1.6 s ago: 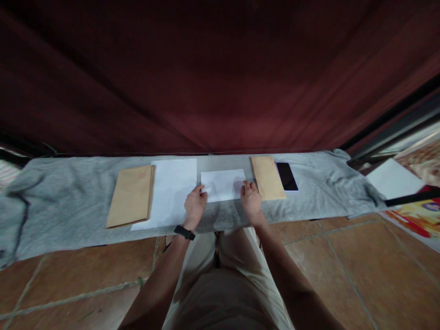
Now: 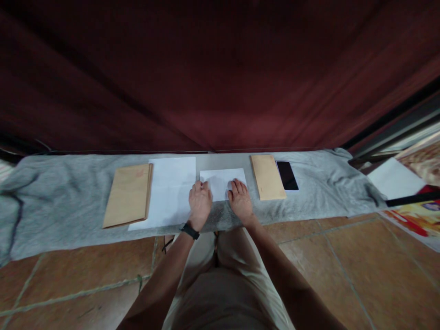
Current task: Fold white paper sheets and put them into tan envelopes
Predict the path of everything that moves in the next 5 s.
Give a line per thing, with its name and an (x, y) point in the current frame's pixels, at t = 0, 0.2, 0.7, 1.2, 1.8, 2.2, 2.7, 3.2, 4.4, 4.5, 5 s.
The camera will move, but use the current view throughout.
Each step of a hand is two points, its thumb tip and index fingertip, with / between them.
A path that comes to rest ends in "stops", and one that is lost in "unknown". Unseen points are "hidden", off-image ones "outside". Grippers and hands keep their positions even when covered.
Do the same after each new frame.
left hand: (208, 191)/(208, 184) (223, 188)/(222, 177) (223, 188)/(223, 176) (222, 188)/(223, 176) (217, 185)/(210, 174) (225, 183)/(221, 172) (219, 183)/(216, 173) (218, 183)/(213, 172) (218, 191)/(213, 179) stops
right hand: (230, 193)/(231, 182) (230, 192)/(231, 183) (229, 186)/(228, 178) (222, 182)/(222, 174) (229, 185)/(232, 175) (230, 185)/(232, 175) (224, 182)/(223, 174) (228, 184)/(230, 174) (231, 184)/(232, 174) (227, 184)/(228, 175) (230, 189)/(231, 178)

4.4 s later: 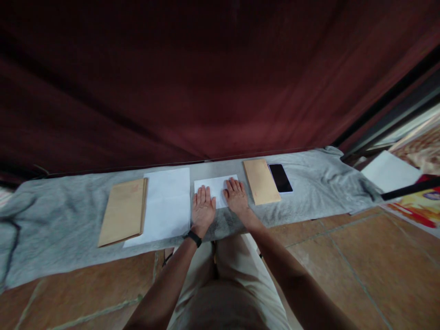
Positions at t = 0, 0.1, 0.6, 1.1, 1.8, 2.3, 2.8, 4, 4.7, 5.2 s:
left hand: (213, 200)/(207, 188) (213, 199)/(207, 188) (213, 199)/(207, 188) (221, 189)/(218, 179) (212, 192)/(207, 182) (212, 192)/(206, 182) (212, 193)/(204, 184) (220, 220)/(218, 205) (220, 219)/(220, 206) (221, 220)/(223, 203)
right hand: (224, 191)/(226, 181) (221, 192)/(221, 182) (224, 197)/(225, 186) (226, 196)/(225, 186) (219, 191)/(218, 182) (222, 191)/(224, 181) (228, 194)/(233, 183) (224, 184)/(224, 175) (222, 179)/(220, 174) (226, 180)/(226, 177)

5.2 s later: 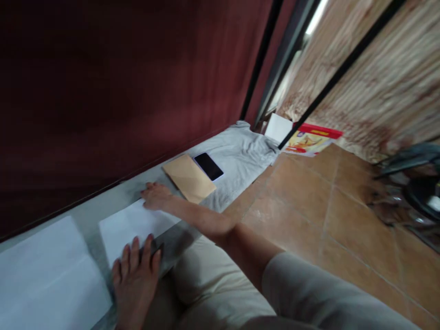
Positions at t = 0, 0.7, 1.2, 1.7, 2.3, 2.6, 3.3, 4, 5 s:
folded white paper sheet: (137, 229) (148, 221) (144, 232) (145, 236) (148, 235) (147, 236) (143, 238) (142, 234) (141, 231)
left hand: (156, 256)/(150, 236) (145, 248)/(122, 243) (142, 259)/(131, 249) (141, 255)/(139, 241) (139, 236)/(135, 222) (153, 272)/(151, 253) (139, 283)/(144, 272) (126, 264)/(131, 267) (138, 257)/(139, 243)
right hand: (146, 203)/(144, 199) (168, 212)/(170, 215) (182, 238)/(165, 229) (180, 244)/(165, 242) (181, 244)/(165, 243) (181, 245)/(167, 244) (177, 240)/(173, 240) (170, 225)/(169, 223) (167, 220)/(166, 212)

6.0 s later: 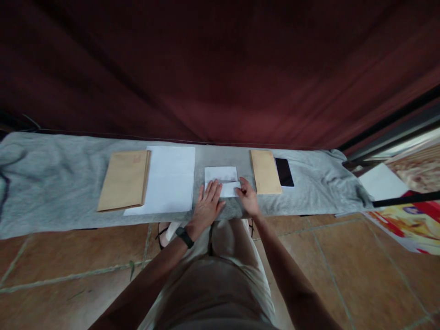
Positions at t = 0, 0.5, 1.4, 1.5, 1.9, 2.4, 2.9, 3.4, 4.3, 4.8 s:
folded white paper sheet: (222, 182) (222, 188) (220, 189) (221, 188) (220, 186) (229, 188) (219, 180) (223, 180) stops
left hand: (224, 202)/(222, 185) (213, 190)/(214, 180) (223, 176)/(223, 165) (229, 180)/(232, 171) (234, 202)/(237, 190) (223, 202)/(228, 196) (208, 187)/(209, 186) (206, 186)/(209, 184) (219, 185)/(217, 173) (226, 181)/(227, 173)
right hand: (237, 189)/(239, 178) (243, 203)/(237, 202) (241, 206)/(231, 197) (240, 205)/(231, 196) (240, 206)/(232, 196) (245, 193)/(239, 185) (242, 191)/(239, 179) (228, 188)/(223, 178) (220, 191)/(220, 178) (224, 190)/(222, 178)

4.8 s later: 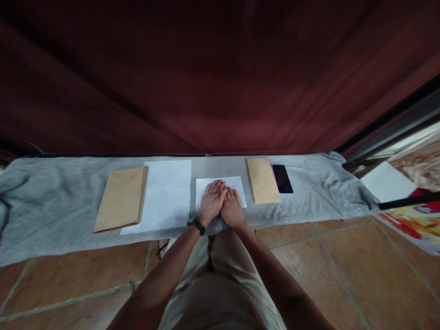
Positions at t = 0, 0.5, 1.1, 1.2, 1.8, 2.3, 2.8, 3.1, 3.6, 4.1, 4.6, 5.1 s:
left hand: (223, 192)/(224, 184) (220, 197)/(219, 185) (219, 198)/(219, 186) (219, 198)/(220, 186) (221, 198)/(222, 187) (219, 197)/(221, 186) (219, 197)/(220, 185) (218, 199)/(220, 187) (214, 197)/(214, 183) (225, 195)/(225, 183) (218, 193)/(213, 181) (220, 209)/(220, 196)
right hand: (222, 202)/(220, 189) (230, 199)/(232, 188) (221, 190)/(220, 181) (223, 191)/(222, 182) (225, 193)/(226, 182) (225, 193)/(226, 182) (224, 192)/(226, 182) (221, 191)/(221, 182) (225, 196)/(227, 184) (230, 197)/(232, 185) stops

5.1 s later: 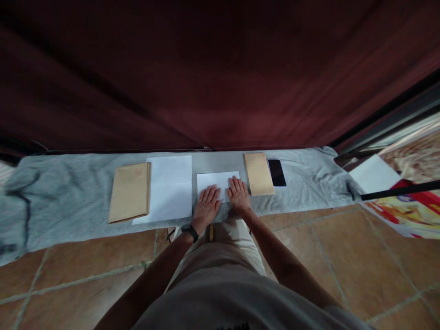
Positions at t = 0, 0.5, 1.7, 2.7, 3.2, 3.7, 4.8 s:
left hand: (219, 201)/(220, 190) (216, 207)/(220, 195) (219, 195)/(222, 185) (216, 212)/(214, 197) (215, 187)/(206, 176) (222, 194)/(220, 182) (215, 186)/(209, 175)
right hand: (229, 190)/(230, 179) (220, 204)/(219, 193) (223, 210)/(220, 200) (225, 188)/(224, 178) (227, 188)/(226, 179) stops

